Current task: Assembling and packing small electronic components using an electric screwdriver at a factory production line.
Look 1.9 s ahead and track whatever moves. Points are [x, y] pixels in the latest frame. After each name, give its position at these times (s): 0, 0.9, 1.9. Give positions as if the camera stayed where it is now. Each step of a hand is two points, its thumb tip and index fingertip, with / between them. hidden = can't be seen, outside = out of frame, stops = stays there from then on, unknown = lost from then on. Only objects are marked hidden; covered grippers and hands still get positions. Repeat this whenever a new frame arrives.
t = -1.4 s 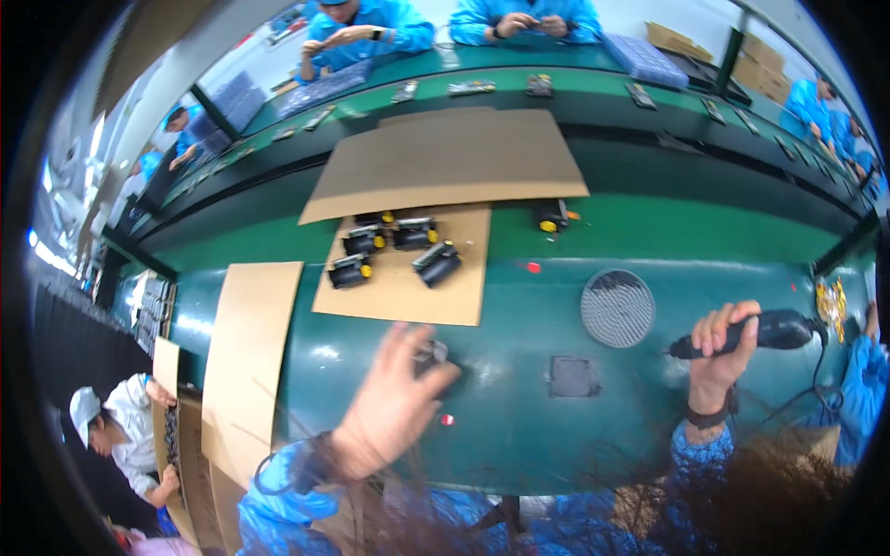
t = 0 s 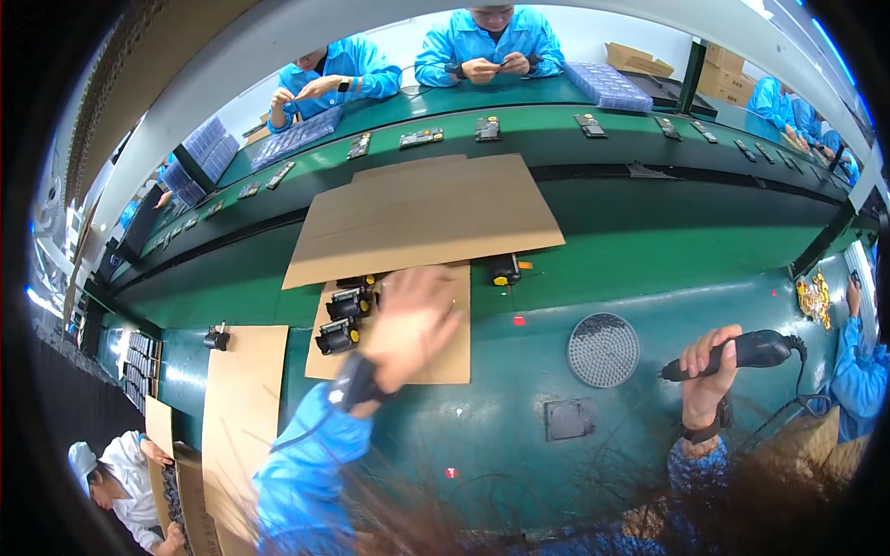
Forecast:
black module with yellow gear: [503, 270] [563, 373] [576, 419]
left hand: [447, 310]/[448, 280] [557, 396]/[566, 342] [568, 442]/[579, 401]
right hand: [734, 340]/[719, 343] [734, 347]/[721, 346] [718, 358]/[704, 352]

